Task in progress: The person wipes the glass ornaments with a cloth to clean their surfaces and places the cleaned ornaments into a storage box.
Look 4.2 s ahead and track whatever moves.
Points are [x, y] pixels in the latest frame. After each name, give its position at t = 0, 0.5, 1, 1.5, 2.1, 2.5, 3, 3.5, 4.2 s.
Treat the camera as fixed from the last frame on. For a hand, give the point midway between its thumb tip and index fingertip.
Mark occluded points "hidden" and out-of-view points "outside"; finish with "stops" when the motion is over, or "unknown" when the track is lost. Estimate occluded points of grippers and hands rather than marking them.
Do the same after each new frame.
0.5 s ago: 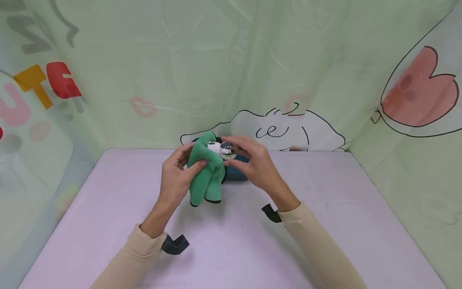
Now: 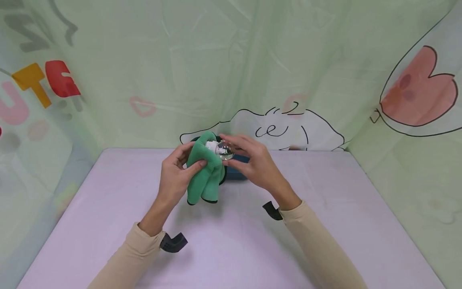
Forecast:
green cleaning cloth: [205, 169] [206, 170] [206, 173] [203, 180] [198, 191] [193, 196] [185, 198] [175, 201] [167, 203]
glass globe ornament with white base: [221, 149] [219, 150] [221, 150] [227, 147] [232, 143] [231, 148] [230, 151] [228, 153] [227, 155]
left hand: [214, 152] [213, 152] [214, 155] [213, 162] [210, 171] [206, 175] [198, 177] [188, 180] [179, 183]
right hand: [233, 151] [232, 152] [233, 153] [239, 146] [241, 143] [241, 146] [239, 149] stops

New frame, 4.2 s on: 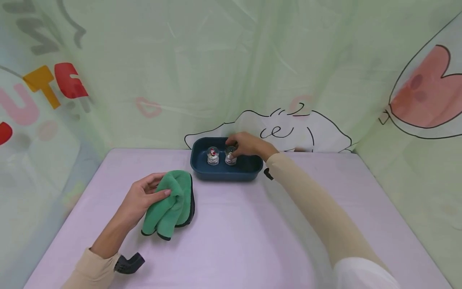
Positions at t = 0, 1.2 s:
right hand: [239, 151] [257, 166]

